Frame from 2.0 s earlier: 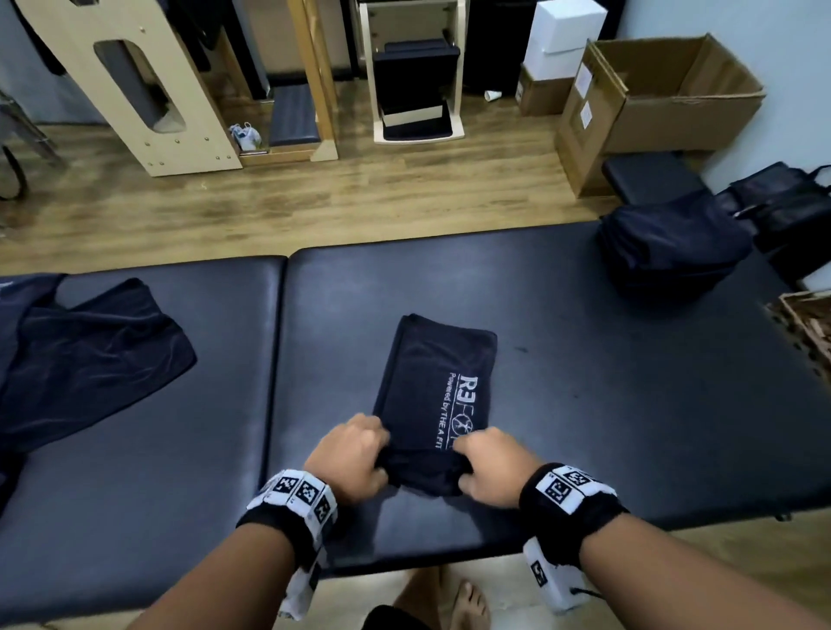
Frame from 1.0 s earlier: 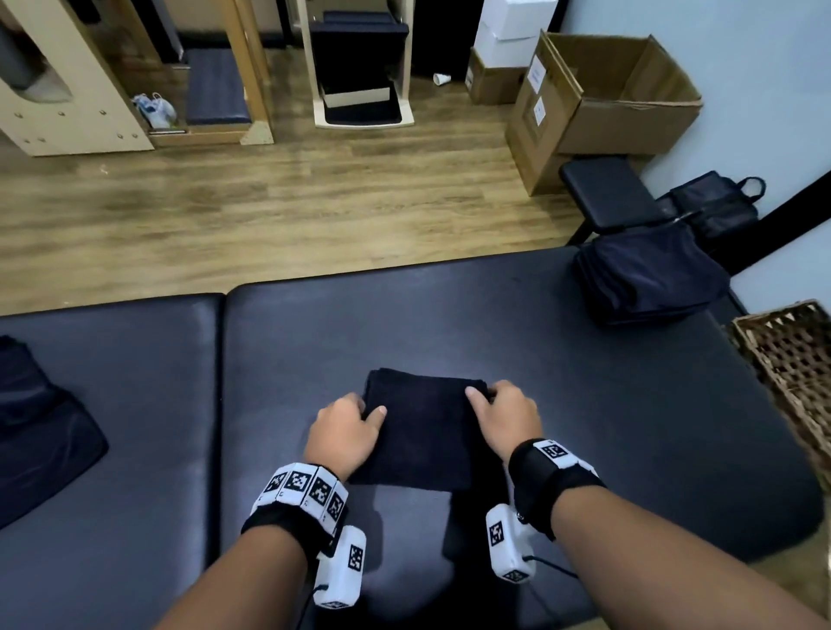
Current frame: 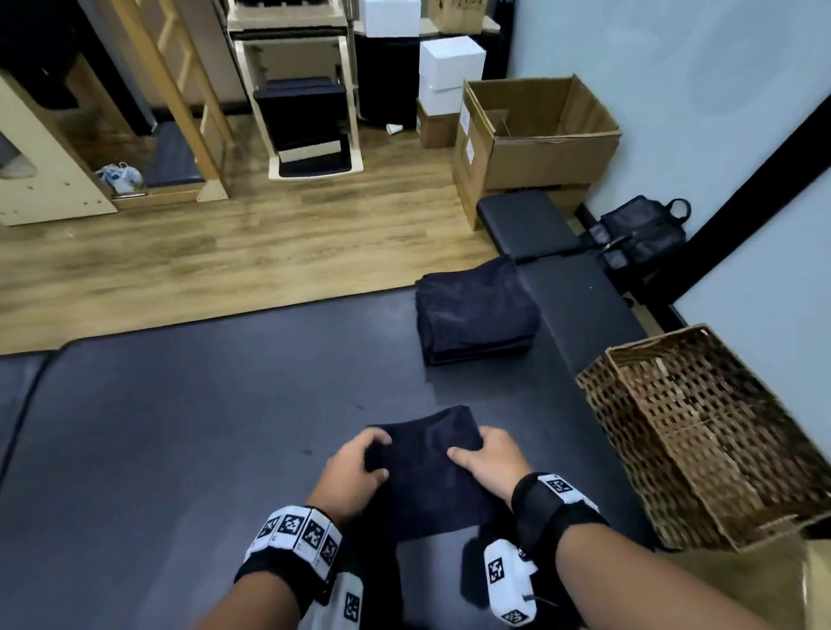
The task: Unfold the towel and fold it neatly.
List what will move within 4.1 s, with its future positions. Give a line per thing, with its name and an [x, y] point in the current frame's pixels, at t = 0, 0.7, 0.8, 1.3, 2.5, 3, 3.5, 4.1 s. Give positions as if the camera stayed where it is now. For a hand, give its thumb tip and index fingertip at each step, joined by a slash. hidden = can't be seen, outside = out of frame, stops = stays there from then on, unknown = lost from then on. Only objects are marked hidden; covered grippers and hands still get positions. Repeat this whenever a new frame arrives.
navy towel with white logo: [426, 473] [502, 401] [502, 400] [510, 412] stops
left hand: [384, 478]/[396, 446] [455, 468]/[463, 444] [429, 493]/[431, 483] outside outside outside outside outside
right hand: [448, 451]/[455, 451] [525, 442]/[519, 414] [504, 440]/[495, 418] [405, 579]/[410, 574] outside outside outside outside

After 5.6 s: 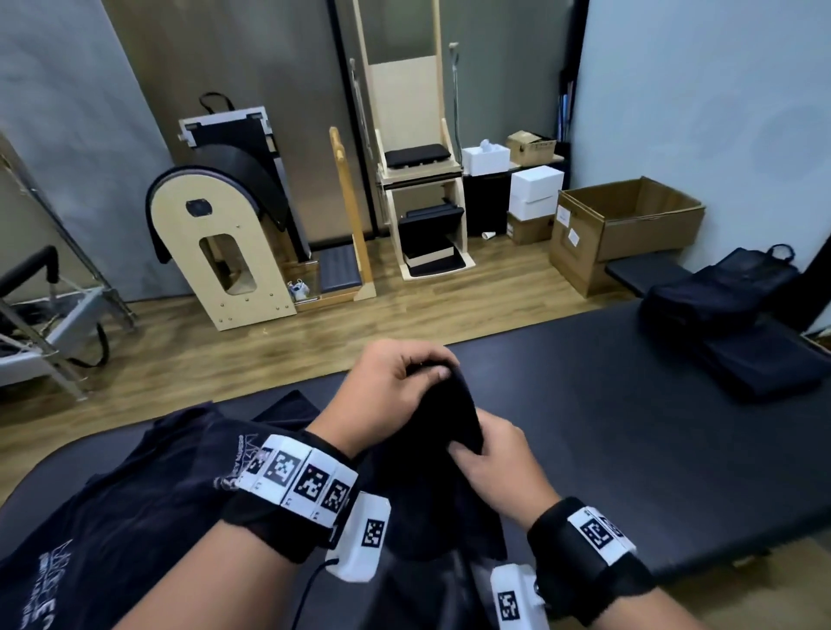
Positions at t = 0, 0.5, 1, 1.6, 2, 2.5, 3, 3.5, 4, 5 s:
navy towel with white logo: [428, 494] [450, 336] [537, 324] [513, 344] [462, 182] [521, 340] [576, 435] [593, 460] [579, 450] [541, 383]
left hand: [439, 368]/[455, 367] [440, 234]/[444, 227] [483, 178]/[481, 185] [448, 221]/[457, 227] [412, 48]/[410, 10] [484, 347]/[490, 331] [553, 500]/[554, 518] [520, 395]/[527, 406] [499, 347]/[506, 351] [470, 300]/[475, 296]
right hand: [452, 447]/[455, 442] [578, 250]/[579, 258] [693, 216]/[685, 215] [620, 225]/[617, 235] [640, 54]/[628, 47] [675, 338]/[661, 334] [775, 469]/[792, 484] [699, 381]/[698, 390] [640, 341]/[632, 340] [607, 282]/[604, 279]

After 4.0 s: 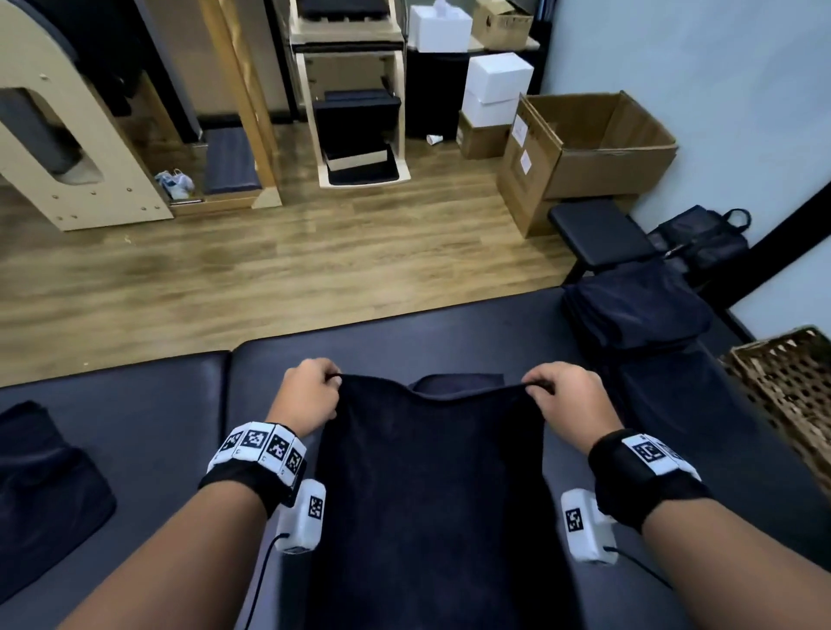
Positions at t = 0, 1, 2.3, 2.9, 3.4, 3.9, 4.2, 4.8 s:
navy towel with white logo: [435, 500] [407, 378] [436, 531] [413, 504] [438, 556] [449, 555] [447, 522] [406, 460]
left hand: [331, 378]/[340, 385] [278, 309]/[283, 306] [311, 478]/[316, 467] [339, 520]/[332, 500] outside outside [388, 521]/[386, 488] [389, 465]/[366, 470]
right hand: [532, 390]/[523, 387] [509, 292]/[506, 286] [527, 432]/[519, 428] [511, 485]/[503, 477] [479, 606]/[477, 581] [500, 627]/[489, 601] [483, 503]/[472, 481] [445, 450]/[464, 451]

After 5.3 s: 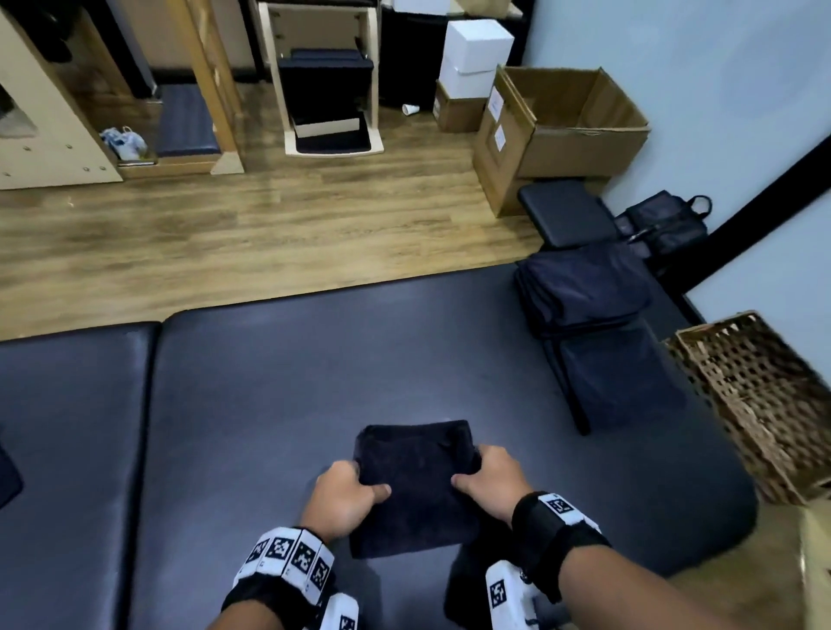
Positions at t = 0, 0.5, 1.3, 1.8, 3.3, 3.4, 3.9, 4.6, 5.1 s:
navy towel with white logo: [415, 487] [612, 389] [599, 375] [610, 374] stops
navy towel with white logo: [8, 478] [8, 478] [8, 478] [8, 478] [8, 478] [8, 478] outside outside outside
left hand: [383, 492]/[373, 490] [600, 394]/[590, 400] [565, 505]/[541, 490] outside outside outside outside outside outside
right hand: [449, 481]/[452, 474] [659, 377]/[667, 375] [650, 393]/[647, 347] outside outside outside outside outside outside

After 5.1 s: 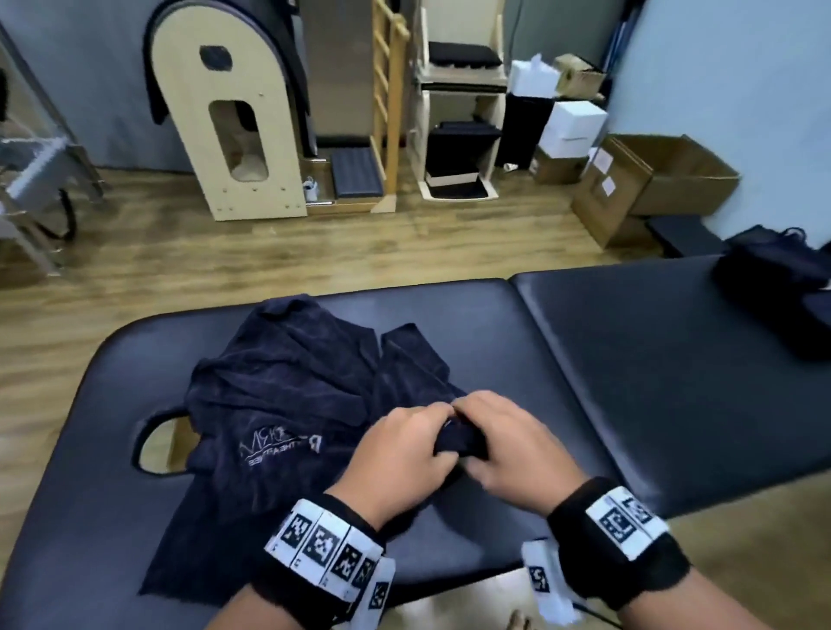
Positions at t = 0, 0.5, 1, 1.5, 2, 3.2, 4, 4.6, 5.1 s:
navy towel with white logo: [435, 422] [569, 419] [614, 416] [588, 317] [676, 167] [701, 402] [681, 408] [687, 392] [670, 229]
left hand: [445, 448]/[456, 419] [590, 394]/[595, 379] [686, 349]/[687, 326] [592, 201]/[605, 210] [739, 123]/[759, 107] [705, 336]/[717, 339] [645, 332]/[647, 323] [655, 308]/[662, 307] [724, 207]/[730, 201]
right hand: [470, 460]/[452, 422] [690, 407]/[680, 383] [749, 384]/[731, 376] [717, 264]/[725, 257] outside [827, 353]/outside [737, 334]/[731, 334] [753, 320]/[752, 314] [818, 245]/outside

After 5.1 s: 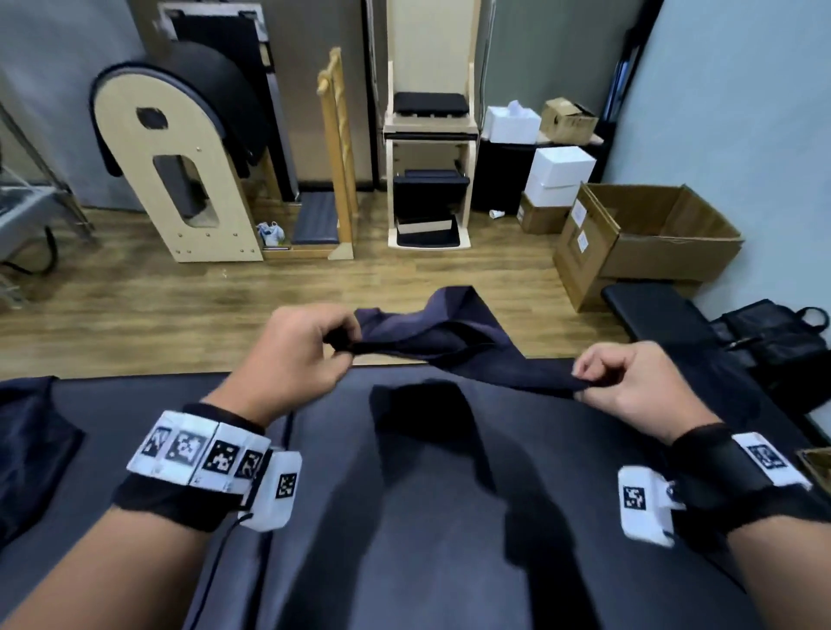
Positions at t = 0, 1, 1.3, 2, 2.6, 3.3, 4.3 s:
navy towel with white logo: [448, 338] [414, 474] [418, 473] [425, 472] [438, 466] stops
left hand: [340, 351]/[354, 342] [327, 552]/[327, 554] [316, 438]/[326, 434] [343, 466]/[349, 469] [392, 504]/[394, 508] [351, 534]/[354, 535] [328, 557]/[318, 569]
right hand: [581, 400]/[597, 394] [454, 462]/[454, 439] [508, 434]/[504, 434] [501, 473]/[515, 478] [432, 537]/[441, 493] [559, 509]/[537, 484] [554, 566]/[560, 560]

